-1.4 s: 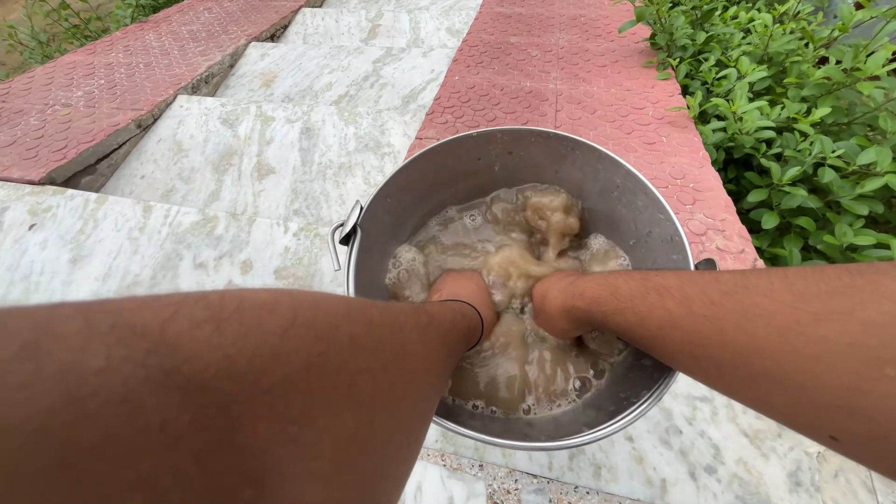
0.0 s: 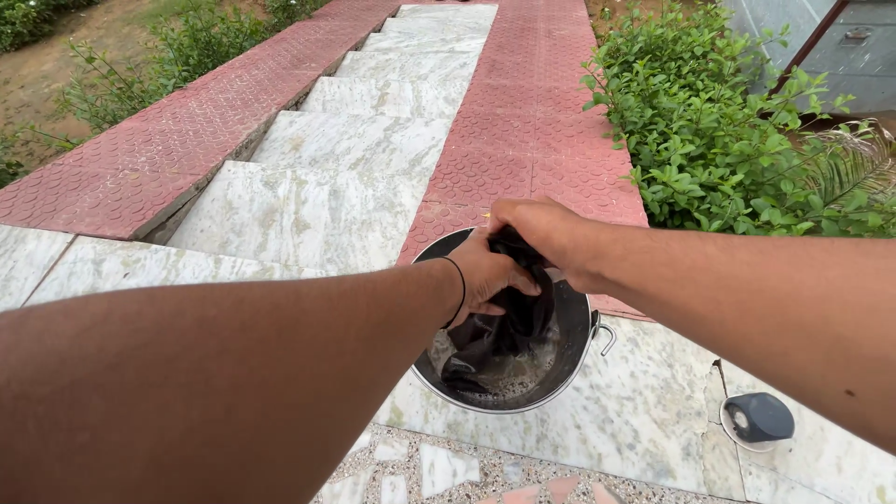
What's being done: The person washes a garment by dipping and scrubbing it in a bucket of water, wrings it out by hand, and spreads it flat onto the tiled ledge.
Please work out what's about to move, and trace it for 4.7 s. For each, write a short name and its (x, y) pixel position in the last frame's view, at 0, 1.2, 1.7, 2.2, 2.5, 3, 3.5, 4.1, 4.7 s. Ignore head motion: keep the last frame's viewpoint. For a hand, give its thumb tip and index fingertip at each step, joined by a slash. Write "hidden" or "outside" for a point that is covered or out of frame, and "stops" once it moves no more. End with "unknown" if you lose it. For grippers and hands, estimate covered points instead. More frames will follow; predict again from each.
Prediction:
dark brown long-sleeved garment: (504, 308) (511, 314) (507, 289) (510, 292) (529, 294) (518, 306) (514, 314) (520, 320) (527, 306)
left hand: (524, 286)/(518, 249) (492, 244)/(492, 263) (449, 244)/(491, 250) (429, 243)/(474, 263) (468, 251)/(476, 293) (464, 256)/(484, 266) (480, 278)/(501, 292) (493, 291)/(497, 325) (461, 261)/(522, 278)
right hand: (496, 223)/(490, 235) (499, 291)/(484, 261) (549, 227)/(507, 269) (546, 258)/(528, 271) (552, 255)/(531, 265) (549, 267)/(520, 286) (524, 265)/(521, 271) (521, 273)/(520, 271) (564, 270)/(549, 275)

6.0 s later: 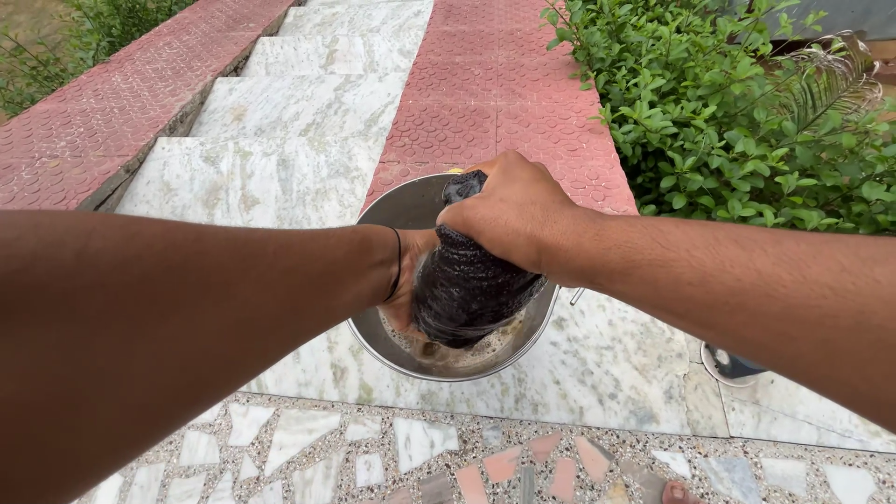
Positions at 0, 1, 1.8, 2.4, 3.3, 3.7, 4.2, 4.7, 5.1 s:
dark brown long-sleeved garment: (470, 280) (517, 253) outside hidden hidden hidden hidden hidden hidden
left hand: (486, 252)/(485, 289) (449, 191)/(469, 245) outside unknown
right hand: (454, 226)/(464, 225) (576, 195)/(560, 226) outside unknown

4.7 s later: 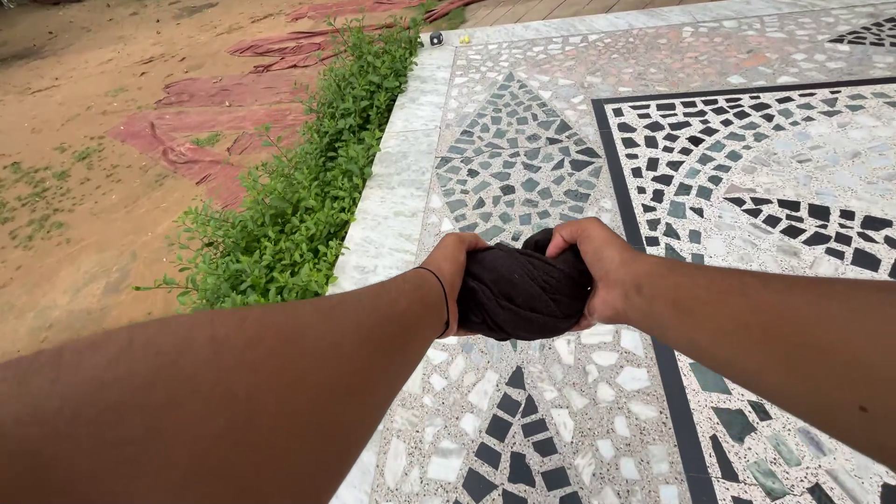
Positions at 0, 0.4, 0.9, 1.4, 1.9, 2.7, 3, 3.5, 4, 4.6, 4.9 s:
dark brown long-sleeved garment: (522, 291) (574, 154) (560, 88) (545, 53) (554, 53) (533, 129) (533, 125) (539, 125) (544, 129) (549, 128) (553, 129)
left hand: (487, 245)/(494, 266) (540, 118)/(531, 138) (540, 59)/(536, 72) (531, 30)/(531, 38) (543, 37)/(541, 46) (539, 115)/(532, 113) (538, 113)/(527, 109) (531, 110)/(532, 116) (517, 108)/(502, 109) (525, 117)/(526, 113) (513, 113)/(513, 111)
right hand: (551, 251)/(541, 263) (596, 122)/(589, 149) (577, 66)/(583, 87) (560, 34)/(562, 52) (567, 38)/(572, 48) (542, 115)/(547, 113) (543, 113)/(549, 111) (558, 113)/(554, 109) (551, 122)/(560, 123) (553, 112)/(552, 118) (585, 107)/(582, 110)

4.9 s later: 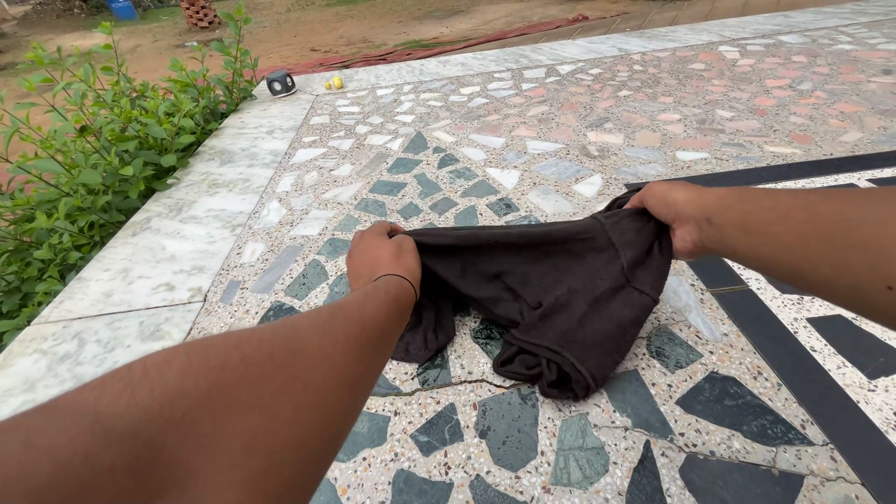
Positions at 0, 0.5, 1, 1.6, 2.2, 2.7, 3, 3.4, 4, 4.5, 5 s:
dark brown long-sleeved garment: (539, 284) (508, 298) (489, 259) (288, 262) (186, 362) (414, 332) (510, 315) (522, 319) (202, 460) outside outside
left hand: (398, 246)/(401, 236) (469, 257)/(453, 241) (454, 222)/(442, 199) (236, 240)/(223, 223) (120, 351)/(88, 334) (358, 325)/(317, 307) (459, 301)/(420, 280) (473, 289)/(444, 264) (112, 443)/(103, 399) outside outside/(61, 490)
right hand: (627, 208)/(619, 218) (533, 252)/(612, 256) (501, 212)/(541, 186) (293, 228)/(318, 199) (194, 326)/(199, 284) (426, 284)/(420, 242) (518, 266)/(509, 233) (546, 284)/(527, 262) (218, 410)/(243, 348) outside outside/(162, 480)

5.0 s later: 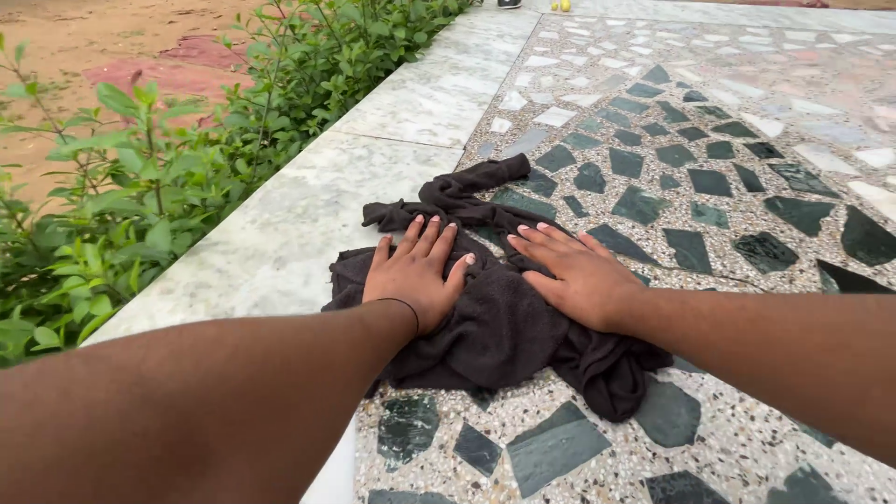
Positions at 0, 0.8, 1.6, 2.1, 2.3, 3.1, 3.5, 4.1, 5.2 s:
dark brown long-sleeved garment: (497, 311) (619, 306) outside outside outside outside outside outside outside
left hand: (463, 262)/(449, 225) (607, 240)/(593, 213) outside outside outside (817, 449)/(797, 375) outside outside outside/(147, 461)
right hand: (527, 284)/(511, 246) (654, 302)/(654, 264) outside outside outside outside/(856, 441) outside outside outside/(335, 418)

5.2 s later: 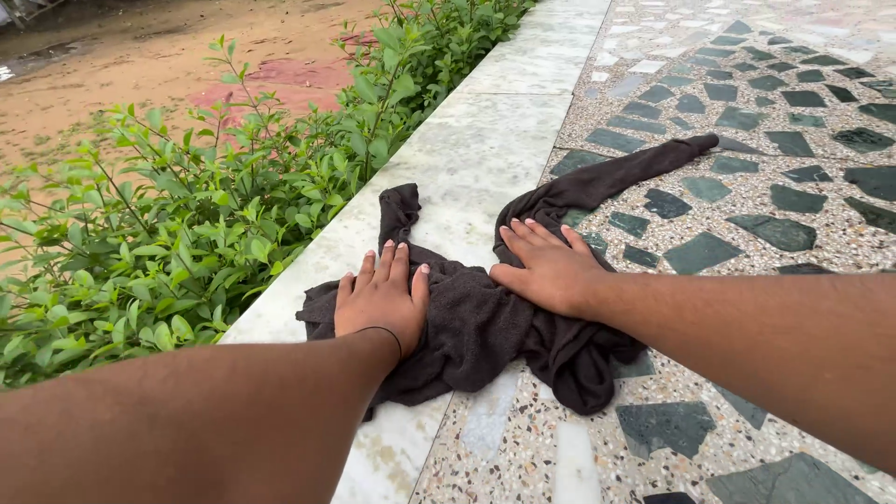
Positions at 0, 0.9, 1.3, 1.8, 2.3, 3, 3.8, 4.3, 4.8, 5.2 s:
dark brown long-sleeved garment: (469, 316) (589, 285) (590, 275) (586, 283) (450, 262) (426, 334) outside outside outside outside
left hand: (424, 274)/(401, 245) (545, 239)/(535, 209) (550, 234)/(537, 207) (547, 237)/(538, 205) (410, 220)/(401, 196) (399, 282)/(384, 250) outside outside outside outside
right hand: (497, 275)/(509, 231) (614, 243)/(595, 227) (627, 236)/(603, 219) (610, 237)/(595, 217) (461, 221)/(478, 188) (455, 293)/(465, 248) outside outside outside outside

